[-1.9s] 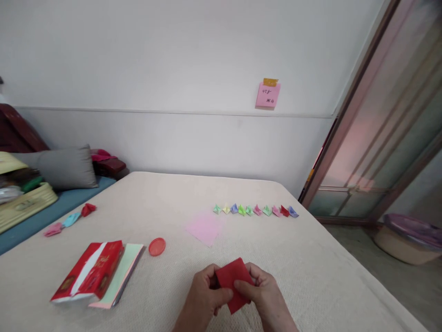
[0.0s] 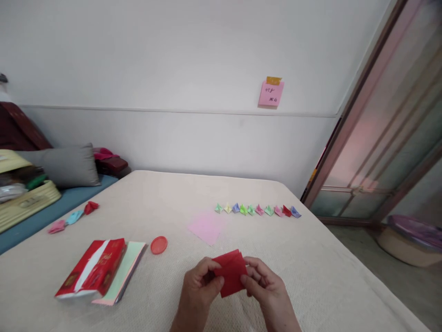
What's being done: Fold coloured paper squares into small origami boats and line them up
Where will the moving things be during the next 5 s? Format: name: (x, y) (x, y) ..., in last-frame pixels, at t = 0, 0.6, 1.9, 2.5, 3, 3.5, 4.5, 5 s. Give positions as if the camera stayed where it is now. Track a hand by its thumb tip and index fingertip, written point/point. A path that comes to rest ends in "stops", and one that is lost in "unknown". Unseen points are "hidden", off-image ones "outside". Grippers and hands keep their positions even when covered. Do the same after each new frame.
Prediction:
left hand: (223, 279)/(224, 276) (222, 277)/(221, 271) (224, 278)/(224, 269) (223, 279)/(223, 270) (221, 281)/(221, 281) (220, 277)/(215, 252) (219, 284)/(220, 270) (221, 284)/(223, 289)
right hand: (240, 273)/(238, 266) (240, 279)/(239, 254) (240, 280)/(241, 250) (241, 277)/(241, 249) (241, 277)/(242, 250) (244, 278)/(239, 268) (238, 280)/(236, 291) (242, 281)/(238, 275)

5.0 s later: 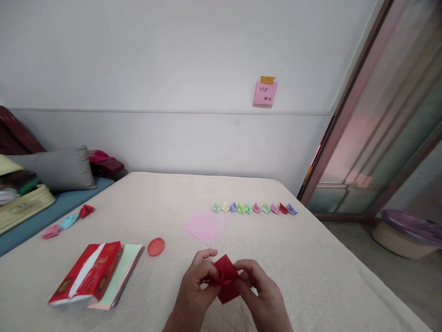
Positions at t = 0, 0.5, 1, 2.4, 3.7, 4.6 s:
red origami paper: (227, 279) (227, 285) (231, 292) (227, 274) (223, 269) (220, 270)
left hand: (217, 284)/(219, 288) (219, 285)/(221, 287) (226, 286)/(225, 288) (217, 285)/(218, 287) (221, 276)/(209, 272) (218, 270)/(206, 258)
right hand: (238, 279)/(234, 274) (231, 286)/(221, 275) (230, 282)/(226, 285) (244, 284)/(235, 286) (237, 268)/(237, 287) (230, 273)/(232, 288)

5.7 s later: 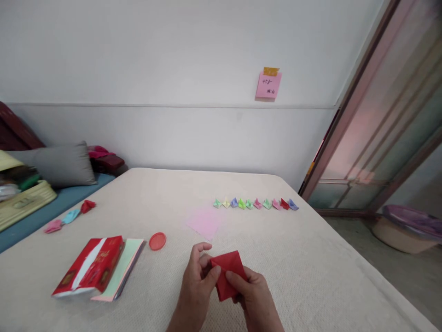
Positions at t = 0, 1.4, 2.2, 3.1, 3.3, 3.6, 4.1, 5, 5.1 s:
red origami paper: (229, 274) (240, 270) (244, 288) (249, 303) (248, 303) (246, 303) (218, 257) (229, 275) (231, 275)
left hand: (219, 262)/(211, 249) (215, 277)/(220, 251) (228, 288)/(237, 282) (227, 291)/(237, 296) (228, 293)/(238, 297) (228, 289)/(237, 296) (220, 264)/(221, 252) (224, 270)/(231, 276) (222, 269)/(230, 266)
right hand: (226, 271)/(223, 276) (237, 266)/(239, 274) (239, 273)/(242, 282) (248, 283)/(251, 284) (243, 284)/(245, 280) (247, 274)/(248, 278) (230, 279)/(225, 263) (236, 272)/(239, 278) (237, 269)/(238, 275)

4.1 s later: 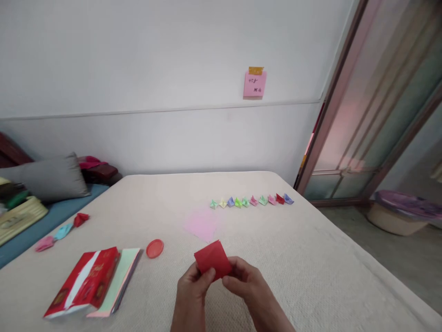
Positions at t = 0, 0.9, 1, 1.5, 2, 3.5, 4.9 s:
red origami paper: (213, 260) (226, 277) (227, 277) (229, 283) (225, 281) (229, 291) (233, 285)
left hand: (216, 267)/(216, 255) (220, 273)/(227, 278) (218, 272)/(226, 268) (216, 289)/(226, 284) (217, 278)/(221, 261) (216, 286)/(226, 297) (223, 292)/(233, 303)
right hand: (226, 281)/(220, 265) (232, 273)/(235, 280) (233, 271)/(234, 277) (240, 279)/(236, 282) (237, 277)/(234, 282) (241, 288)/(231, 285) (228, 289)/(231, 291)

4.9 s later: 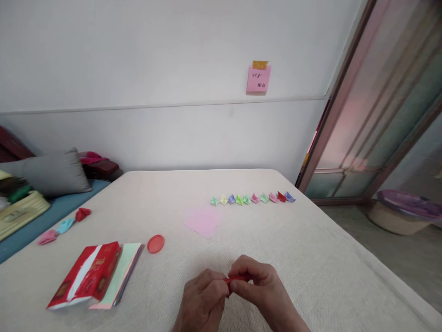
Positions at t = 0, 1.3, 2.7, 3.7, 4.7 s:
red origami paper: (233, 280) (225, 279) (224, 273) (222, 269) (218, 272)
left hand: (224, 287)/(233, 298) (217, 271)/(223, 281) (230, 280)/(235, 288) (222, 274)/(225, 278) (217, 270)/(221, 270)
right hand: (229, 284)/(232, 287) (231, 275)/(235, 289) (231, 265)/(231, 283) (238, 260)/(236, 268) (229, 278)/(224, 280)

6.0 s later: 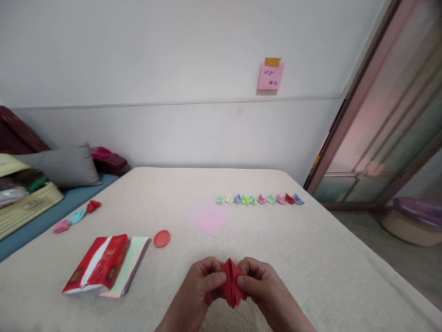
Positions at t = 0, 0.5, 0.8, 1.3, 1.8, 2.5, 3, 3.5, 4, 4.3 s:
red origami paper: (231, 281) (231, 276) (229, 271) (230, 268) (231, 266) (228, 265) stops
left hand: (228, 274)/(224, 280) (229, 281)/(227, 269) (227, 276)/(223, 262) (223, 270)/(224, 271) (221, 269)/(223, 269) (226, 271)/(221, 264) (226, 270)/(227, 273) (225, 270)/(226, 272) (224, 265)/(220, 258) (218, 263)/(221, 261)
right hand: (236, 278)/(245, 284) (236, 279)/(238, 271) (236, 276)/(239, 274) (239, 270)/(237, 268) (243, 275)/(242, 278) (240, 265)/(240, 257) (232, 265)/(232, 275) (234, 263)/(235, 281) (235, 262)/(234, 280) (234, 261)/(233, 277)

